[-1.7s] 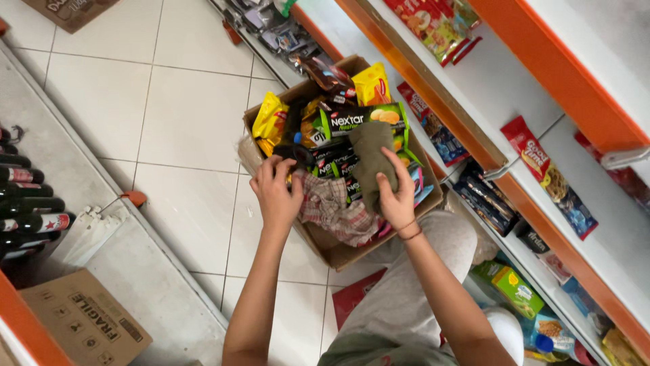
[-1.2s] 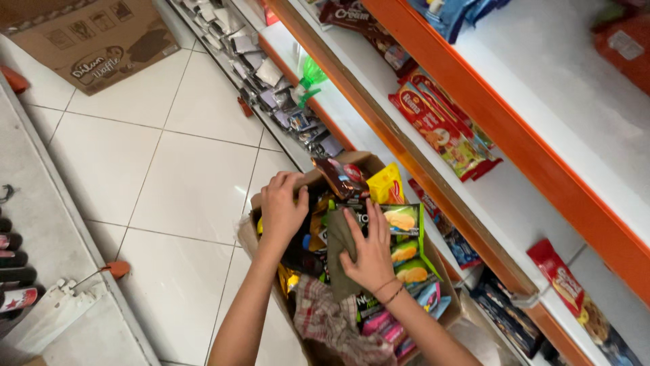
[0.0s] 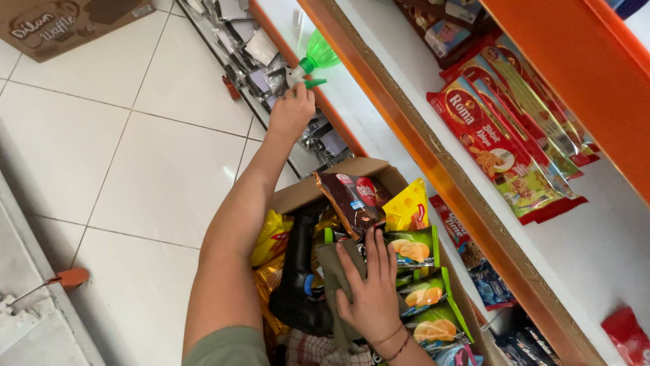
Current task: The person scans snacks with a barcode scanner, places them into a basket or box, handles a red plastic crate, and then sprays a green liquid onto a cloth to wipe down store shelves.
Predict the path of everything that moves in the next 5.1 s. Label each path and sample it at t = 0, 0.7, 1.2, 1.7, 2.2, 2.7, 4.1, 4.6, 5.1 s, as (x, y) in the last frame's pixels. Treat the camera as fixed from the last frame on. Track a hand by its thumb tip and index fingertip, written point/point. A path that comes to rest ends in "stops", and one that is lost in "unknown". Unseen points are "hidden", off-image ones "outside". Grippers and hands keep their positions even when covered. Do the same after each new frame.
green spray bottle: (316, 57) (322, 67) outside hidden hidden hidden outside hidden hidden
olive green cloth: (341, 287) (341, 287) (344, 300) outside outside outside outside outside outside
left hand: (300, 103)/(301, 96) (299, 106)/(299, 105) (221, 250)/(248, 242) outside outside unknown
right hand: (340, 290)/(339, 242) (340, 292)/(340, 245) (354, 297)/(348, 262) outside outside outside outside outside outside

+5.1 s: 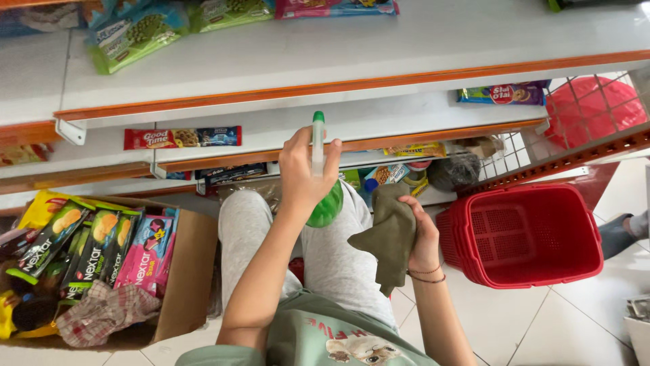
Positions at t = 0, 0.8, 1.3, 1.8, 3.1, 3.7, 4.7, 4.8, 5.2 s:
green spray bottle: (324, 193) (357, 171) (393, 172) (462, 169) (431, 164) (302, 212) (106, 311) (83, 317) (90, 323)
olive green cloth: (388, 234) (389, 231) (396, 233) (434, 221) (414, 208) (351, 219) (257, 254) (250, 254) (237, 264)
left hand: (333, 143)/(323, 140) (372, 128)/(359, 121) (408, 123)/(396, 124) (507, 137)/(495, 128) (451, 125)/(433, 121) (310, 162)/(301, 162) (133, 229)/(124, 228) (115, 238)/(96, 239) (88, 317)/(70, 320)
right hand: (417, 208)/(402, 199) (414, 206)/(401, 197) (425, 209)/(414, 198) (471, 214)/(468, 200) (443, 200)/(443, 186) (371, 202)/(366, 188) (266, 231)/(258, 223) (260, 231)/(250, 223) (238, 244)/(227, 235)

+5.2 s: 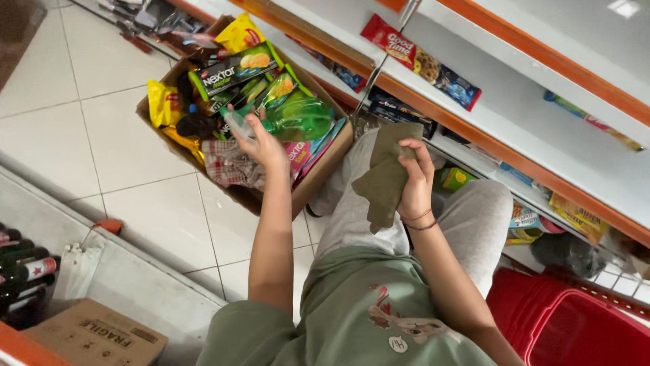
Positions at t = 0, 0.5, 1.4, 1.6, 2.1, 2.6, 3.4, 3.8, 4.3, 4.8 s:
green spray bottle: (292, 120) (266, 68) stops
olive green cloth: (386, 175) (361, 168) (389, 131) (420, 156) (374, 139) (375, 86) outside (441, 27) (510, 64) (610, 144)
left hand: (247, 115)/(227, 106) (269, 138)/(261, 134) (391, 139)/(380, 134) (434, 154)/(427, 142) (347, 94)/(336, 57) (371, 92)/(370, 75) (411, 13)/outside (442, 75)/(456, 31) (501, 100)/(544, 81) (593, 178)/outside
right hand: (402, 159)/(402, 145) (373, 160)/(387, 127) (420, 154)/(424, 139) (419, 146)/(399, 139) (437, 147)/(410, 131) (480, 106)/(524, 71) (517, 68)/(576, 38) (514, 66)/(573, 26) (563, 179)/(618, 169) (592, 241)/(624, 238)

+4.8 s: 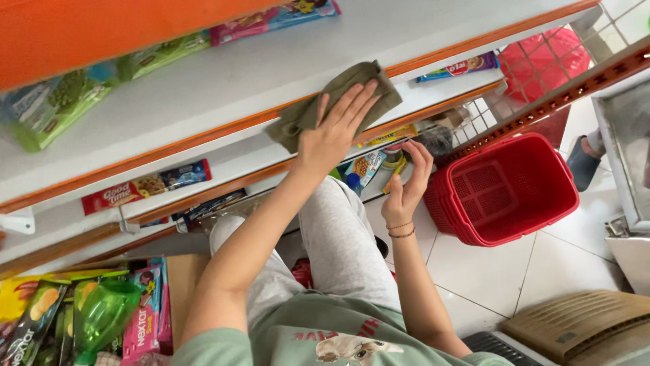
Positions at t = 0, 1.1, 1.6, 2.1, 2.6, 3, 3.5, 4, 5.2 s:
olive green cloth: (335, 104) (467, 8) (513, 17) (428, 16) outside (529, 6) (291, 81) (291, 79) (39, 227)
left hand: (357, 125)/(374, 90) (465, 32)/outside (503, 38)/(563, 6) (428, 45)/outside (570, 9)/outside (519, 23)/outside (300, 104)/(307, 62) (297, 97)/(298, 52) (100, 216)/(17, 228)
right hand: (393, 172)/(405, 145) (443, 119)/(459, 105) (450, 124)/(470, 110) (457, 119)/(476, 106) (454, 117)/(471, 105) (436, 118)/(454, 105) (398, 114)/(411, 96) (326, 111)/(332, 88) (203, 140)/(196, 124)

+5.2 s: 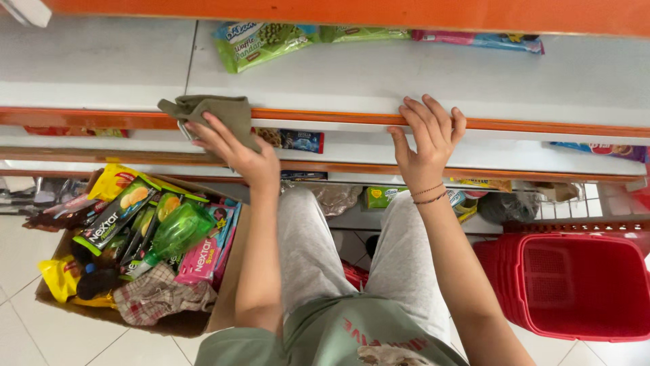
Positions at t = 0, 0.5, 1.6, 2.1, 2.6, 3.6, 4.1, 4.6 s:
olive green cloth: (215, 122) (253, 114) (323, 116) (262, 133) (293, 240) (238, 277) (210, 260) (172, 237)
red and white checkered cloth: (162, 296) (162, 296) (162, 296) (162, 296) (162, 296) (178, 354) outside (243, 339)
left hand: (253, 136)/(207, 116) (289, 129)/(250, 103) (344, 137)/(336, 104) (279, 149)/(259, 115) (299, 242)/(279, 218) (213, 313)/(194, 308) (192, 358)/(200, 332) (252, 309)/(181, 290)
right hand: (392, 124)/(402, 109) (428, 139)/(445, 122) (439, 178)/(455, 162) (409, 184)/(417, 167) (304, 220)/(299, 204) (242, 264)/(235, 251) (254, 267)/(235, 278) (275, 265)/(265, 237)

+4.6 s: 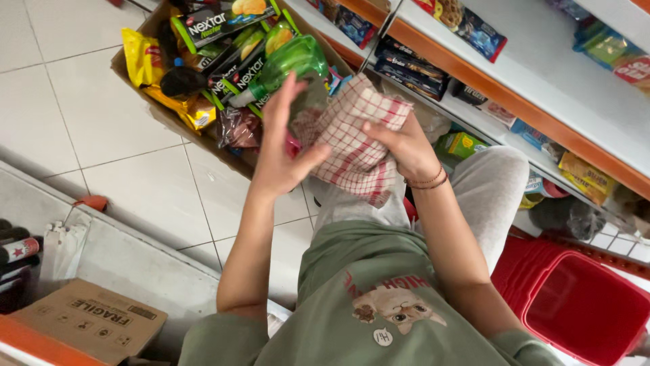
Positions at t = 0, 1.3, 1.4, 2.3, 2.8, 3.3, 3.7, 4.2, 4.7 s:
red and white checkered cloth: (352, 140) (439, 106) (440, 45) outside outside outside outside outside outside
left hand: (329, 150)/(284, 79) (394, 146)/(456, 99) (393, 98)/(433, 26) outside outside outside outside outside outside
right hand: (365, 127)/(365, 98) (434, 132)/(442, 100) (477, 114)/(502, 81) (556, 37)/(605, 19) (550, 37)/(593, 22) (549, 42)/(593, 27) (545, 25)/(587, 8) (595, 91)/(643, 83) (634, 154)/outside

